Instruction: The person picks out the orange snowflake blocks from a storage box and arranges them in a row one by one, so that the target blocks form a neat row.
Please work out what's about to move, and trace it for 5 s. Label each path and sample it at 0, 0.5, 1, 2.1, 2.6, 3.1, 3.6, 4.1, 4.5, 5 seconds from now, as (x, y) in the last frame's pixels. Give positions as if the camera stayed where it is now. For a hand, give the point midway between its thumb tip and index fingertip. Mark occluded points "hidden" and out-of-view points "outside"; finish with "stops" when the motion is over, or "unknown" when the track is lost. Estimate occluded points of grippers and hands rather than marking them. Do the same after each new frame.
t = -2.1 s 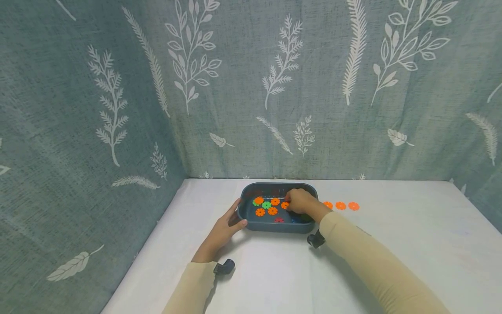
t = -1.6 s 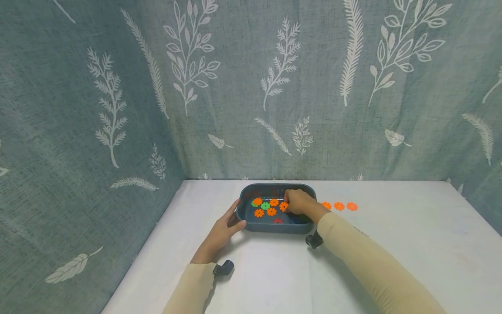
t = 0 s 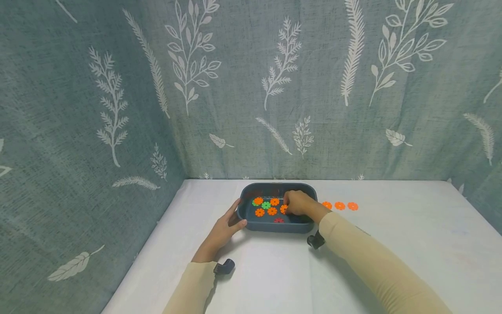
orange snowflake block: (285, 209) (284, 207) (286, 203) (299, 199) (305, 196) (316, 197) (328, 196) (342, 197) (349, 198) (358, 200)
right hand: (279, 209) (277, 206) (280, 202) (292, 197) (299, 194) (310, 195) (322, 194) (334, 196) (342, 196) (351, 199)

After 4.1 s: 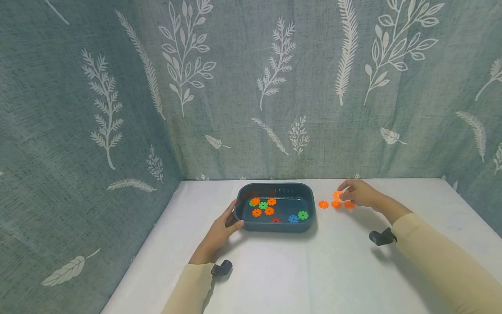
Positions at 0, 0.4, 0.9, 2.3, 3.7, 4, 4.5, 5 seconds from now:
orange snowflake block: (338, 195) (346, 197) (354, 199) (362, 203) stops
right hand: (331, 195) (338, 195) (347, 198) (355, 203) (356, 204) (354, 200) (338, 194) (316, 191)

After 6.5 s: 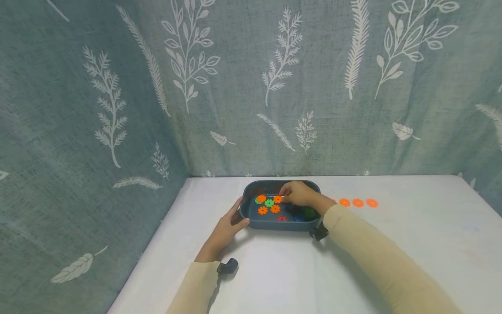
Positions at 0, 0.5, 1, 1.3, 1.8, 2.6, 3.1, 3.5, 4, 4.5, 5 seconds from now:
orange snowflake block: (278, 200) (278, 200) (283, 203) (283, 203) (284, 203) (290, 198) (300, 193) (310, 191) (323, 189) (335, 190) (347, 193)
right hand: (274, 198) (272, 202) (277, 204) (278, 203) (279, 203) (284, 197) (293, 191) (304, 190) (316, 188) (328, 189) (341, 192)

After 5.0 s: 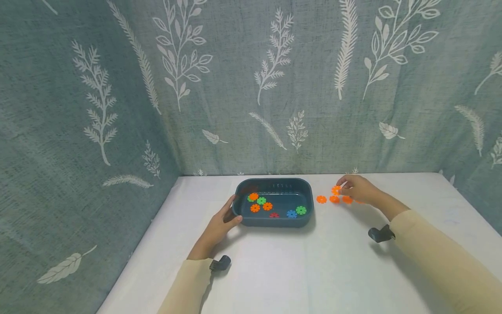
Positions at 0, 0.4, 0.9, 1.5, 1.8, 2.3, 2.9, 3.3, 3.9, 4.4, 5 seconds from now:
orange snowflake block: (336, 190) (348, 192) (359, 195) (369, 197) (373, 198) stops
right hand: (331, 190) (342, 192) (353, 195) (363, 196) (367, 196) (368, 196) (367, 200) (369, 200) (370, 198) (360, 189) (333, 187)

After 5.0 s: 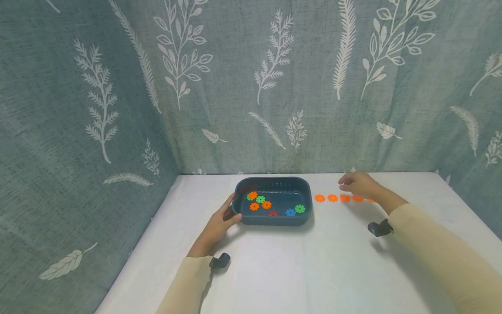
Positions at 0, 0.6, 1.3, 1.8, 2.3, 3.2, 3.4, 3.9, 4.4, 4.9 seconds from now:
right hand: (332, 186) (305, 182) (281, 182) (269, 191) (259, 197) (259, 204) stops

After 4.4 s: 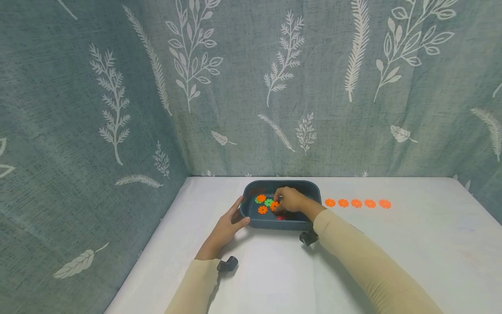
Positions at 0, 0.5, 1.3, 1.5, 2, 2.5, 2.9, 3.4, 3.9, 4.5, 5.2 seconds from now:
orange snowflake block: (275, 206) (274, 207) (287, 202) (292, 199) (313, 195) (331, 194) (345, 190) (361, 192) (375, 191) (391, 195) (398, 201)
right hand: (268, 206) (268, 207) (280, 200) (285, 198) (305, 194) (323, 193) (337, 190) (353, 192) (366, 192) (382, 195) (390, 199)

